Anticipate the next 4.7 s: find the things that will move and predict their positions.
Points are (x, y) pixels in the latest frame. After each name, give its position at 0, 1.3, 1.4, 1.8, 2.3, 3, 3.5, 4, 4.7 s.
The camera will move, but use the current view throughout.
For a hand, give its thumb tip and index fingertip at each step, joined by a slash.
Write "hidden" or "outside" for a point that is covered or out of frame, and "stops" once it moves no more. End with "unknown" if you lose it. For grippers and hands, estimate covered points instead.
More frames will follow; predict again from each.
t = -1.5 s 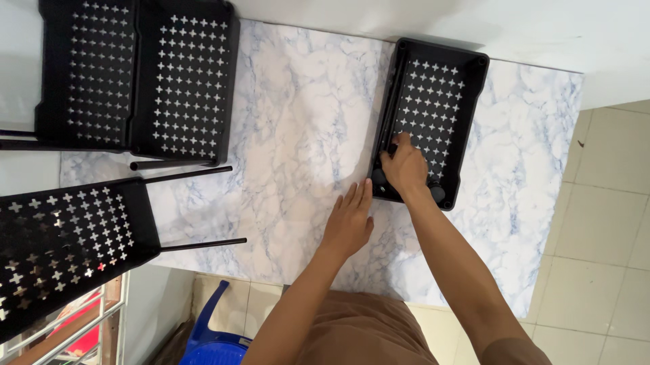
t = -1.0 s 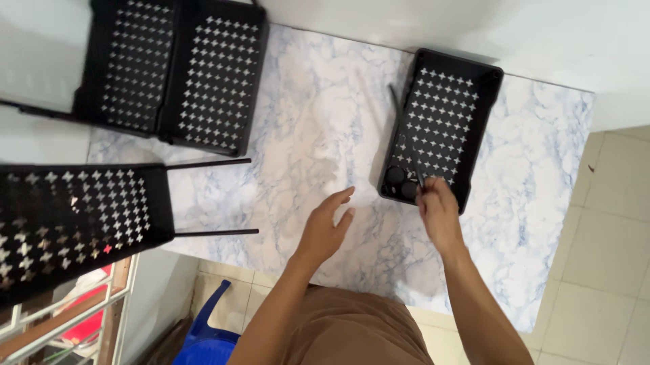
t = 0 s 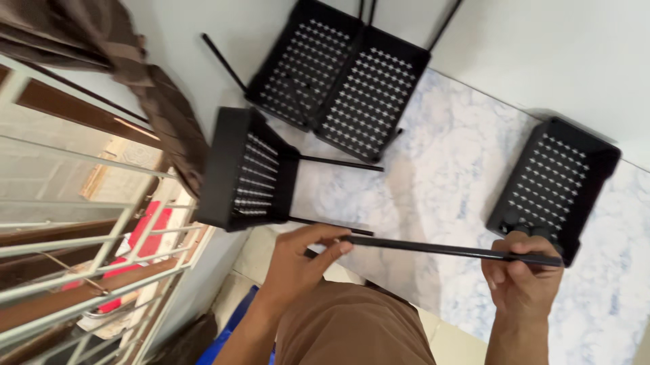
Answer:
black perforated basket with legs: (249, 172) (254, 222) (256, 233) (257, 244) (260, 244) (260, 245) (263, 248) stops
black rod: (447, 249) (355, 226) (346, 206) (359, 220) (358, 218) (359, 213) (353, 215) (353, 222) (357, 220)
left hand: (350, 244)/(348, 229) (257, 193)/(254, 146) (260, 204)/(256, 155) (266, 222)/(259, 182) (268, 224)/(262, 183) (269, 226)/(264, 184) stops
right hand: (516, 264)/(510, 252) (362, 189)/(337, 203) (343, 197)/(328, 199) (311, 216)/(314, 193) (303, 217)/(310, 199) (306, 214)/(308, 195) (295, 215)/(303, 192) (292, 216)/(309, 210) (292, 213)/(313, 214)

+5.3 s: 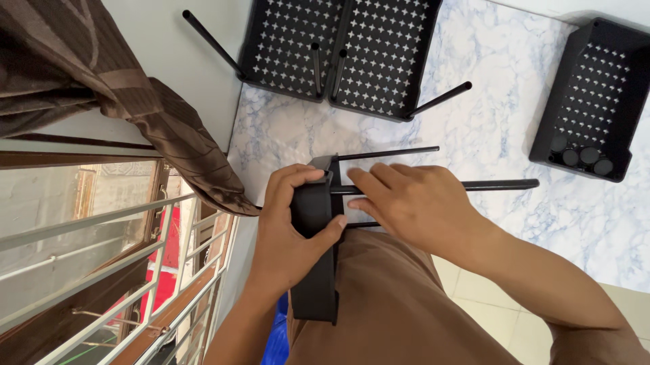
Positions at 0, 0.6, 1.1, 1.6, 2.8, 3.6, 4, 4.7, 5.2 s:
black perforated basket with legs: (316, 241) (318, 241) (305, 237) (306, 237) (304, 239) (307, 237) (309, 235) (303, 235) (301, 242)
black rod: (435, 188) (426, 170) (418, 173) (410, 167) (412, 164) (411, 163) (410, 164) (401, 164) (407, 167)
left hand: (340, 218)/(321, 177) (334, 206)/(320, 169) (321, 209)/(307, 170) (321, 201)/(308, 165) (323, 204)/(304, 166) (325, 200)/(308, 166) (325, 201)/(309, 165) (319, 197)/(303, 165) (311, 182)/(304, 168)
right hand: (354, 207)/(358, 176) (338, 187)/(340, 176) (382, 187)/(394, 168) (396, 180)/(409, 158) (326, 189)/(328, 173) (356, 183)/(365, 162) (358, 180)/(370, 168) (425, 171)/(443, 164) (349, 192)/(354, 167)

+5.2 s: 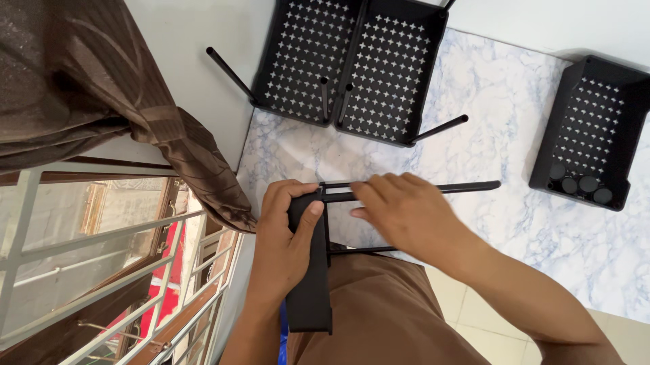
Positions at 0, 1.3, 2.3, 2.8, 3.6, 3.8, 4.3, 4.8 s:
left hand: (320, 203)/(313, 188) (334, 228)/(320, 196) (324, 223)/(310, 194) (325, 226)/(310, 194) (334, 232)/(319, 197) stops
right hand: (355, 213)/(360, 189) (373, 207)/(386, 197) (412, 205)/(428, 187) (329, 213)/(332, 192) (345, 216)/(352, 200) (375, 213)/(383, 199) (375, 210)/(385, 197) (431, 200)/(456, 196)

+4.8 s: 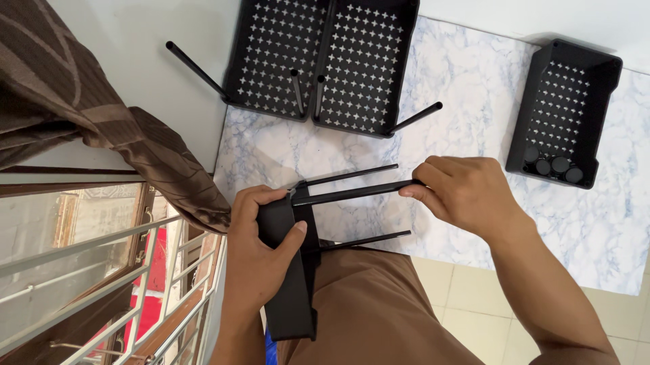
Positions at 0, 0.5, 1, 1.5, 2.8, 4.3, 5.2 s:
black perforated basket with legs: (289, 264) (292, 262) (297, 261) (302, 263) (281, 251) (265, 209) (245, 218)
black rod: (378, 190) (383, 189) (381, 187) (388, 189) (369, 177) (349, 154) (349, 154)
left hand: (302, 224)/(285, 195) (302, 225)/(285, 195) (304, 224)/(284, 193) (309, 226)/(292, 193) (294, 212)/(278, 182) (260, 235)/(235, 189) (453, 235)/(459, 220)
right hand: (402, 189)/(427, 184) (347, 209)/(358, 188) (305, 207)/(310, 195) (310, 207)/(318, 205) (397, 179)/(409, 167) (295, 273)/(267, 244) (469, 247)/(459, 222)

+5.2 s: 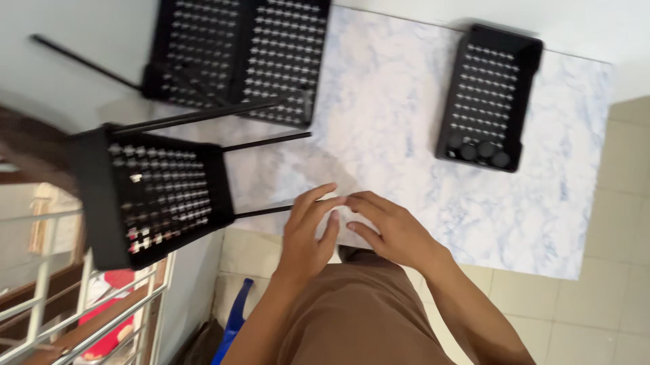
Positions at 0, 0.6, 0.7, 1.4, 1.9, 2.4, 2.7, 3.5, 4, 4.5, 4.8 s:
black rod: hidden (460, 113) (460, 113) (460, 103) (478, 139) (444, 210) (424, 215) (326, 228) (295, 206) (217, 261) (219, 264)
left hand: (335, 215)/(340, 199) (401, 179)/(387, 154) (400, 181)/(386, 154) (398, 187)/(381, 159) (408, 188)/(391, 153) (420, 190)/(418, 174) (380, 206)/(367, 182) (257, 220)/(268, 214) (247, 241)/(262, 254) (64, 252)/(46, 239) (100, 237)/(68, 199)
right hand: (353, 227)/(345, 202) (453, 157)/(452, 150) (454, 142)/(453, 135) (454, 126)/(457, 126) (486, 178)/(475, 165) (461, 241)/(454, 227) (459, 229)/(451, 218) (358, 244)/(355, 224) (268, 227)/(267, 221) (237, 265)/(232, 246) (228, 269)/(226, 251)

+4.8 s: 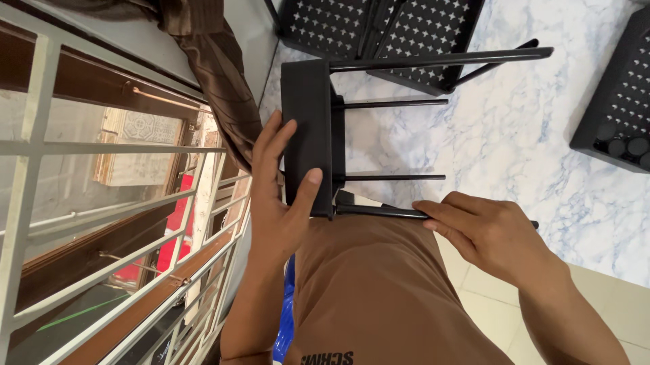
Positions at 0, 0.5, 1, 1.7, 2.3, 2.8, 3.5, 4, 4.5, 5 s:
black rod: (437, 216) (441, 220) (433, 219) (440, 223) (465, 226) (444, 212) (448, 222) (444, 215) stops
left hand: (316, 172)/(293, 126) (339, 173)/(314, 126) (339, 186)/(314, 126) (341, 185)/(321, 125) (340, 183)/(317, 126) (342, 183)/(316, 127) (346, 185)/(323, 130) (346, 184)/(326, 129) (353, 185)/(333, 134) (350, 186)/(332, 129)
right hand: (427, 223)/(420, 205) (423, 229)/(410, 205) (408, 233)/(400, 204) (430, 233)/(407, 207) (471, 215)/(446, 199) (446, 221)/(426, 197) (439, 234)/(411, 203) (416, 230)/(398, 206) (380, 227)/(385, 209) (372, 223)/(390, 219)

